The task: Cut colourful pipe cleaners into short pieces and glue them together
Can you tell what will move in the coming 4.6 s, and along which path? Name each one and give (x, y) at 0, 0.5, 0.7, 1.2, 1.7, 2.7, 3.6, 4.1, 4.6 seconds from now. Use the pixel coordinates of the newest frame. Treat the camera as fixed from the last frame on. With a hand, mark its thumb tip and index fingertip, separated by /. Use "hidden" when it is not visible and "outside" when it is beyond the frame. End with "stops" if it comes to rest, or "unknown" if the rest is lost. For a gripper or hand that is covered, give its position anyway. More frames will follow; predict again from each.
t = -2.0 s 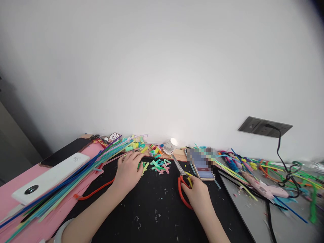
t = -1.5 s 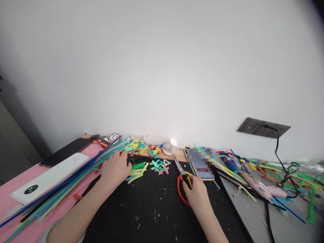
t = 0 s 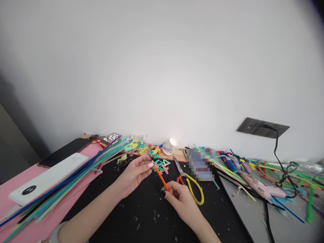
scissors with red and yellow handles: (183, 176) (183, 176) (183, 176) (183, 176) (183, 176) (184, 172) (177, 177) (174, 179) (172, 179)
orange pipe cleaner: (161, 178) (162, 179) (157, 183) (162, 178) (156, 179) (148, 173) (153, 178) (152, 180) (152, 184)
left hand: (151, 163)/(150, 159) (151, 162)/(149, 160) (149, 161)/(148, 160) (152, 163)/(149, 164) (162, 177)/(158, 189) (152, 180)/(162, 169) (154, 166)/(153, 168) (154, 168)/(152, 172) (156, 170)/(155, 172)
right hand: (165, 191)/(164, 193) (170, 183)/(168, 197) (173, 179)/(167, 191) (170, 186)/(165, 181) (171, 190)/(164, 180) (185, 182)/(189, 186) (176, 186)/(183, 189) (176, 187)/(176, 182) (175, 187)/(177, 181)

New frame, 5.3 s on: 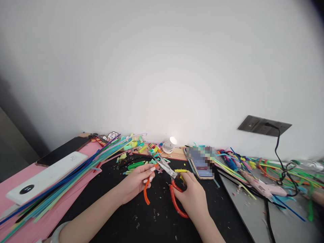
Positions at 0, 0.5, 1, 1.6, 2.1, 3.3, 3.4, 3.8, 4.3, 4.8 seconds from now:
orange pipe cleaner: (148, 182) (148, 181) (149, 175) (146, 177) (144, 177) (145, 179) (145, 179) (145, 180) (147, 178) (148, 179)
left hand: (156, 168)/(158, 170) (155, 168)/(153, 174) (153, 166)/(152, 168) (152, 168)/(152, 167) (152, 169)/(150, 166) (155, 170)/(153, 170) (156, 169)/(154, 170) (156, 168)/(154, 171) stops
right hand: (176, 184)/(177, 177) (176, 182)/(176, 180) (176, 184)/(176, 179) (175, 183)/(177, 177) (174, 185)/(176, 177) (174, 185)/(175, 182) (173, 186)/(176, 184) (174, 186)/(177, 189) (175, 187)/(179, 192) (173, 184)/(179, 182)

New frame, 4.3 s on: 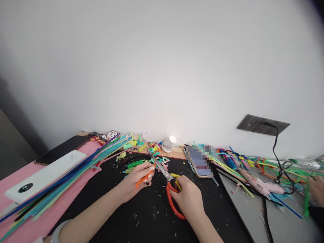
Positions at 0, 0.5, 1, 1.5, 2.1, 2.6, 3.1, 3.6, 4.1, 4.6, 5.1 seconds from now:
scissors with red and yellow handles: (170, 178) (176, 174) (172, 176) (171, 177) (170, 177) (169, 177) (170, 177) (171, 175) (170, 175) (171, 175) (175, 173)
orange pipe cleaner: (146, 177) (147, 177) (147, 178) (147, 178) (147, 178) (147, 179) (149, 182) stops
left hand: (155, 167)/(154, 171) (154, 166)/(154, 172) (155, 166)/(157, 164) (155, 166)/(157, 165) stops
right hand: (174, 186)/(178, 191) (172, 183)/(178, 181) (173, 184)/(176, 181) (173, 184)/(175, 180) (172, 184)/(177, 187) (172, 185)/(177, 189) (171, 185)/(176, 187) (173, 183)/(176, 180) (172, 183)/(176, 182) (173, 184)/(177, 185) (176, 181)/(180, 184)

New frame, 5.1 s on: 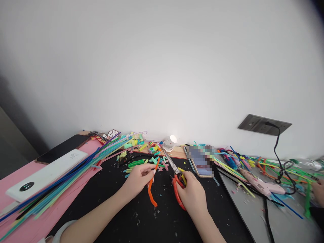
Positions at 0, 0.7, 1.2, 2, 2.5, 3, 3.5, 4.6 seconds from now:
orange pipe cleaner: (151, 182) (155, 178) (159, 180) (162, 188) (164, 192) (163, 184) (165, 183) (164, 176)
left hand: (156, 171)/(160, 167) (156, 166)/(156, 167) (157, 166)/(157, 171) (165, 183)/(165, 187) (166, 196)/(165, 204) (164, 191)/(169, 188) (161, 186)/(166, 179) (162, 178)/(166, 173)
right hand: (178, 180)/(181, 183) (183, 179)/(185, 174) (165, 187)/(165, 194) (168, 180)/(168, 184) (167, 182)/(167, 185) (171, 179)/(173, 183) (171, 178)/(174, 183) (173, 177)/(176, 186)

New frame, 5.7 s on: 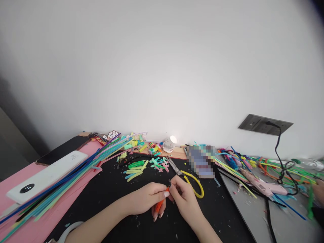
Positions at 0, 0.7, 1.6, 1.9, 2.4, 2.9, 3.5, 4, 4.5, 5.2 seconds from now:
orange pipe cleaner: (160, 203) (173, 187) (171, 188) (174, 188) (170, 187) (169, 186) (167, 186) (159, 170) (152, 173) (152, 167)
left hand: (171, 192)/(168, 203) (168, 194)/(164, 191) (167, 192)/(161, 198) (168, 190)/(164, 196) (169, 190)/(164, 196) (167, 191)/(163, 195) (169, 190)/(166, 196) (163, 174)/(160, 175) (158, 170)/(157, 175) (155, 163)/(157, 167)
right hand: (170, 183)/(173, 193) (167, 187)/(168, 191) (184, 173)/(187, 183) (165, 188)/(172, 196) (170, 182)/(172, 196) (173, 179)/(175, 191) (175, 178)/(172, 189) (185, 186)/(185, 173) (184, 180)/(188, 173) (176, 178)/(176, 188)

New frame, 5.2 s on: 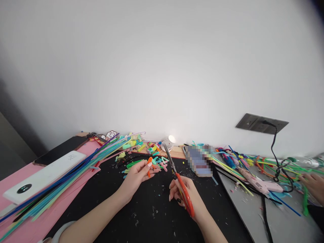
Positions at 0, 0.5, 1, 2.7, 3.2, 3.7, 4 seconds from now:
scissors with red and yellow handles: (176, 174) (171, 183) (172, 187) hidden hidden (176, 172) (181, 169)
left hand: (152, 162)/(155, 166) (150, 160)/(153, 167) (150, 161)/(153, 168) (159, 171)/(155, 170) (158, 171)/(154, 176) (157, 171)/(155, 176) (152, 167)/(154, 169)
right hand: (173, 176)/(173, 187) (174, 188)/(172, 197) (175, 189)/(174, 208) unknown

